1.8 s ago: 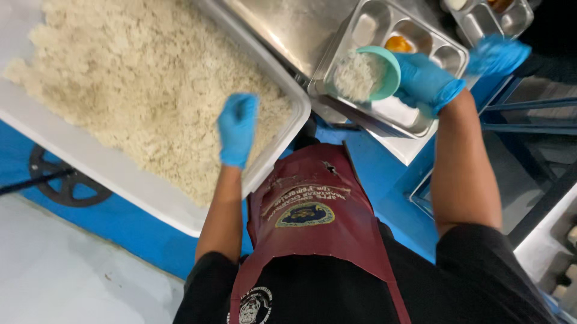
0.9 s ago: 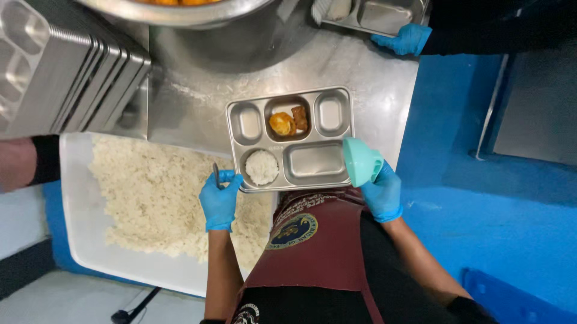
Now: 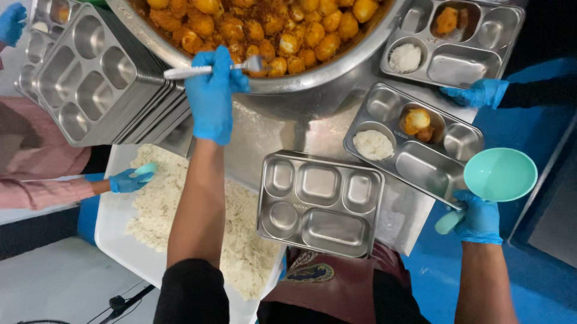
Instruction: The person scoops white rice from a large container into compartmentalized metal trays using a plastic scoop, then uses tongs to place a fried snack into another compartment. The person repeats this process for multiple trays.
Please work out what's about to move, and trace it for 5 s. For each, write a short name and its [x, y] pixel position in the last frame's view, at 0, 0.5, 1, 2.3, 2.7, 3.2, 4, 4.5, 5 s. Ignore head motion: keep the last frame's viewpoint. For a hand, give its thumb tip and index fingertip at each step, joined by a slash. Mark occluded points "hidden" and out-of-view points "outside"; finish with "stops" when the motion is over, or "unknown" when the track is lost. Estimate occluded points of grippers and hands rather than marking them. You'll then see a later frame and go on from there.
teal plastic scoop: [498, 176] [468, 172] [467, 203] [290, 255] [276, 232] [377, 222] [357, 232] [338, 232] [332, 205]
metal fork: [216, 68] [265, 137] [302, 190] [309, 318] [246, 297] [277, 197] [300, 241] [292, 240] [296, 232]
metal compartment tray: [413, 144] [404, 117] stops
round orange fried snack: hidden hidden [319, 165] hidden [330, 183] stops
right hand: [458, 193]/[466, 181] [454, 176]/[454, 169] [452, 202]/[447, 198] [279, 256]/[285, 246] [273, 229]/[273, 237] [392, 219]/[398, 214] [374, 230]/[382, 229] [348, 230]/[346, 246] [343, 204]/[349, 211]

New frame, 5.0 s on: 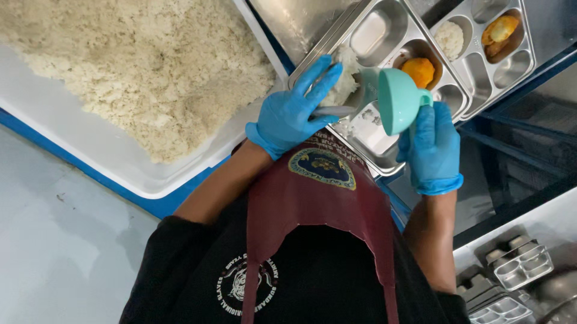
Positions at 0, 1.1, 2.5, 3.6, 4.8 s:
teal plastic scoop: [398, 101] [395, 141] [390, 139] [392, 136] [399, 141]
metal fork: [326, 112] [313, 123] [298, 93] hidden [305, 107]
left hand: [334, 121]/[338, 69] [321, 130]/[341, 99] [311, 105]/[318, 102] [328, 130]/[332, 127] [302, 109]/[308, 102]
right hand: [425, 107]/[412, 118] [419, 155]/[408, 146] [413, 152]/[400, 144] [416, 148]/[402, 141] [420, 157]/[409, 147]

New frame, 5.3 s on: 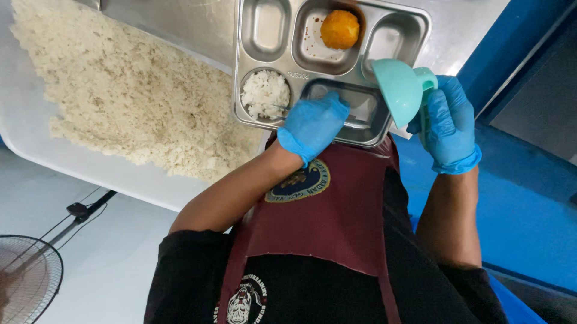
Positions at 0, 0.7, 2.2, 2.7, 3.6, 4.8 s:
teal plastic scoop: [398, 90] [403, 90] [449, 64] outside [305, 40] [253, 126]
metal fork: [293, 110] [292, 111] hidden [197, 35] [274, 159] [272, 204]
metal compartment tray: [328, 68] [328, 68] [357, 56] outside hidden hidden
round orange fried snack: [340, 30] [340, 30] [369, 17] outside hidden hidden
left hand: [334, 112]/[335, 112] [313, 105]/[313, 105] unknown
right hand: [435, 96]/[421, 85] [439, 94]/[425, 88] [413, 94]/[425, 80] outside [296, 53]/[269, 5] [246, 124]/[255, 124]

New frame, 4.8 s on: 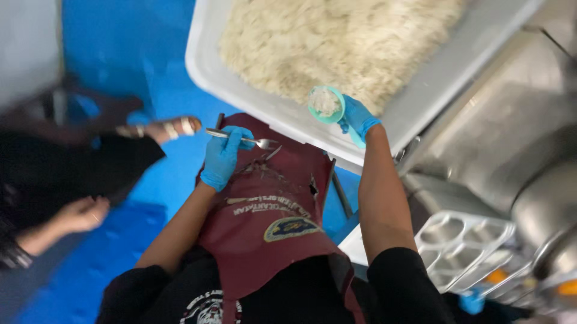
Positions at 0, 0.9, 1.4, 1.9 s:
teal plastic scoop: [327, 105] [430, 262] [406, 283] [375, 280]
metal fork: [242, 139] [539, 209] hidden hidden
left hand: [236, 134]/[245, 137] [566, 214]/[574, 201] unknown
right hand: [334, 100]/[326, 104] [433, 280]/[435, 268] [406, 298]/[408, 282] [376, 272]/[379, 269]

